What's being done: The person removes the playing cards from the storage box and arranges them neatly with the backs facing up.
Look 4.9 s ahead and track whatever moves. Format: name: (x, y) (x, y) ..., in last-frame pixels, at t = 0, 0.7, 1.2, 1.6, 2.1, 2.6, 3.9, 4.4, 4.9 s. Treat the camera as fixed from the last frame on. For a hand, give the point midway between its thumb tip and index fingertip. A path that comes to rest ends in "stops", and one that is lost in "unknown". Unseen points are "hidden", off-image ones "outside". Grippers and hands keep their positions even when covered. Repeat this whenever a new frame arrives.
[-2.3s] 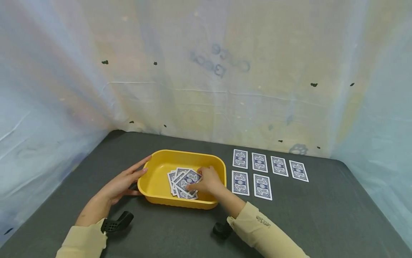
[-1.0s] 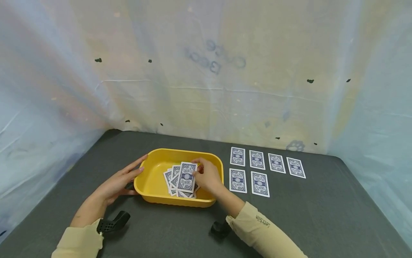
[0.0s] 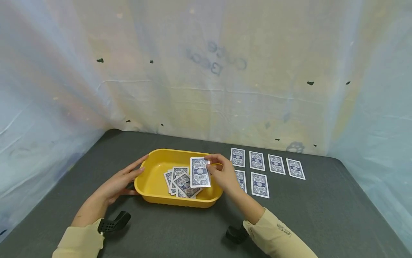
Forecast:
blue-backed playing card: (200, 172) (226, 174) (243, 176) (257, 176) (268, 181) (278, 184) (282, 188) stops
right hand: (203, 163) (227, 165) (245, 166) (260, 168) (271, 173) (280, 177) (284, 182) stops

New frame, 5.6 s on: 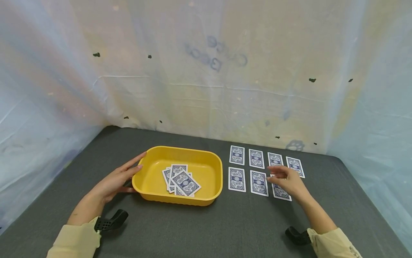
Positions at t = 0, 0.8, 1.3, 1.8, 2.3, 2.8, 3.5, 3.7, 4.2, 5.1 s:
right hand: (265, 175) (244, 172) (228, 172) (212, 171) (199, 168) (188, 169) (180, 176) (177, 179) (177, 184) (183, 178)

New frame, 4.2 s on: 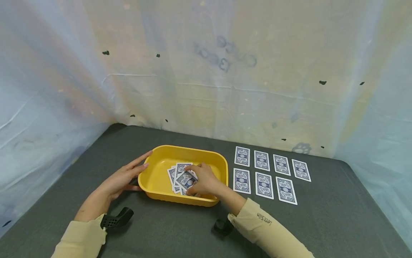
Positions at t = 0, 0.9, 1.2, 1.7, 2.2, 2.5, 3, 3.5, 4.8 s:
blue-backed playing card: (191, 183) (193, 183) (196, 180) (202, 178) (213, 176) (221, 175) (230, 177) (239, 180) (265, 186)
right hand: (182, 183) (188, 177) (192, 170) (199, 168) (212, 166) (220, 165) (229, 167) (238, 169) (265, 176)

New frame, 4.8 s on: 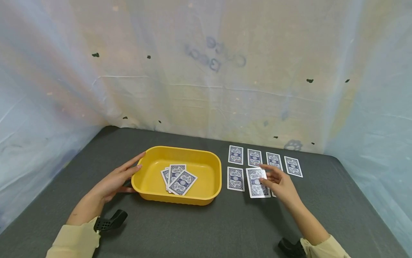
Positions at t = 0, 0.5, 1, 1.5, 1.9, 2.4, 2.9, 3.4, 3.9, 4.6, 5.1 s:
blue-backed playing card: (258, 183) (270, 185) (277, 184) (283, 185) (288, 185) (294, 186) (300, 188) (301, 190) stops
right hand: (258, 173) (270, 175) (278, 176) (285, 177) (290, 177) (297, 179) (302, 181) (301, 183) (302, 184) (287, 177) (278, 174)

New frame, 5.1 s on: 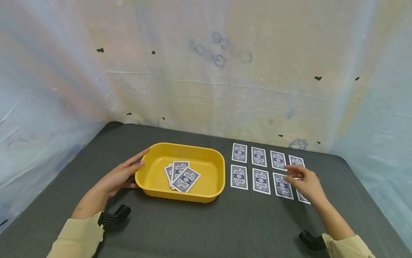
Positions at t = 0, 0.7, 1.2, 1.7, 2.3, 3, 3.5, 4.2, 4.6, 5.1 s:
right hand: (283, 174) (271, 168) (258, 166) (246, 164) (231, 163) (214, 160) (200, 161) (184, 168) (180, 173) (181, 175)

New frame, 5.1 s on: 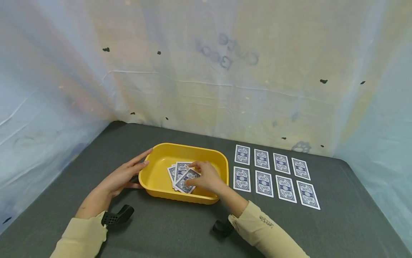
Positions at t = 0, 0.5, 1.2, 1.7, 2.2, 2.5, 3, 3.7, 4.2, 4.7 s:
blue-backed playing card: (189, 181) (189, 181) (187, 180) (193, 175) (200, 174) (207, 174) (216, 173) (224, 175) (228, 180) (235, 186)
right hand: (184, 176) (186, 178) (188, 175) (192, 163) (199, 162) (206, 162) (216, 162) (224, 165) (229, 169) (234, 175)

